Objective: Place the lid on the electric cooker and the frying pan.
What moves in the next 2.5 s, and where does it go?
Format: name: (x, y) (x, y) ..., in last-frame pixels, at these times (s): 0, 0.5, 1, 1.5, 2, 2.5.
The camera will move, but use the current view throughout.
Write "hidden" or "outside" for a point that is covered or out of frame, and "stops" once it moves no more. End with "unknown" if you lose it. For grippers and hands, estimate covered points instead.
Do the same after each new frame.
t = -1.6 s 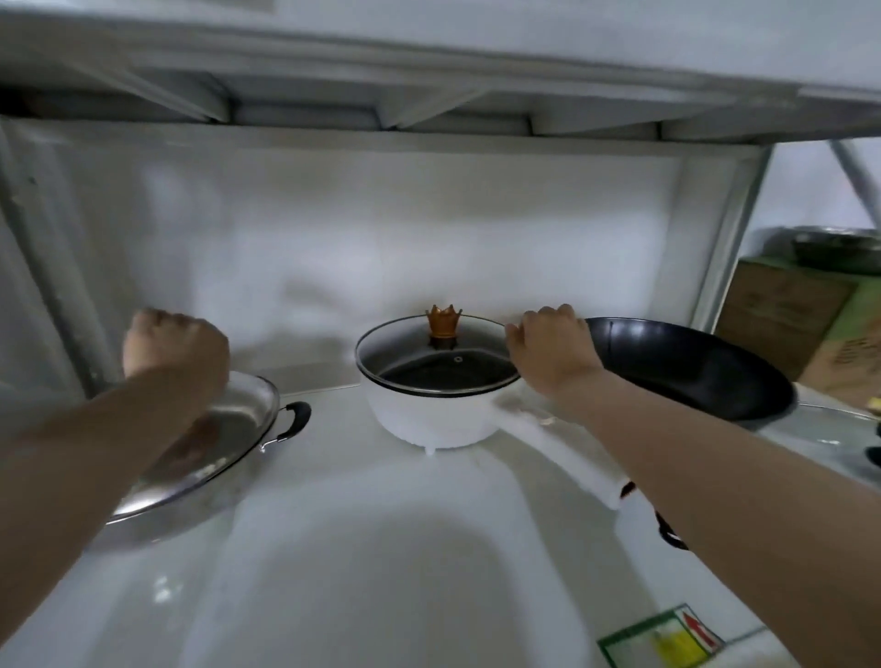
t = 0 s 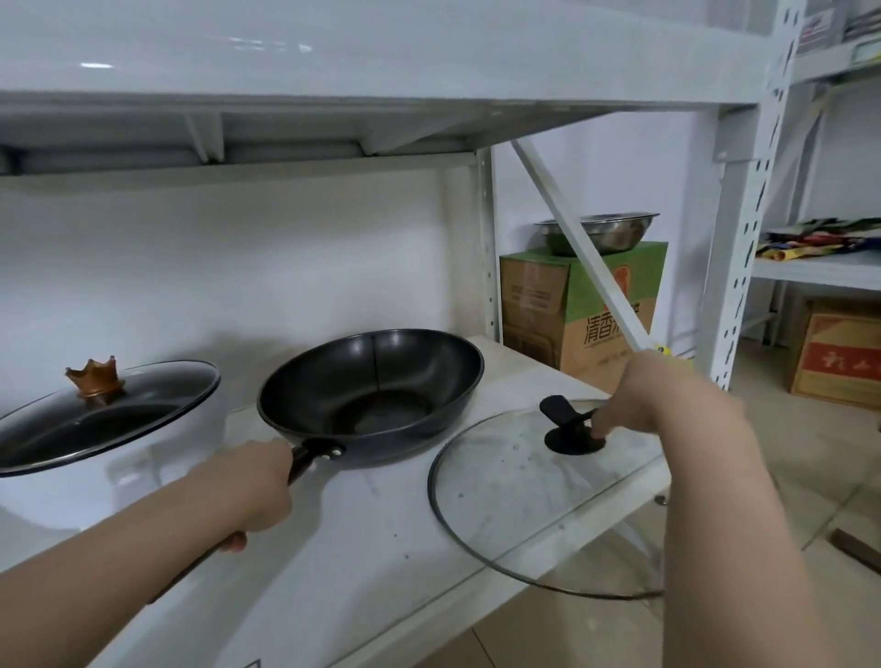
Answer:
large glass lid with black knob: (578, 485) (508, 445) (432, 402) (385, 396) (348, 383) (345, 383)

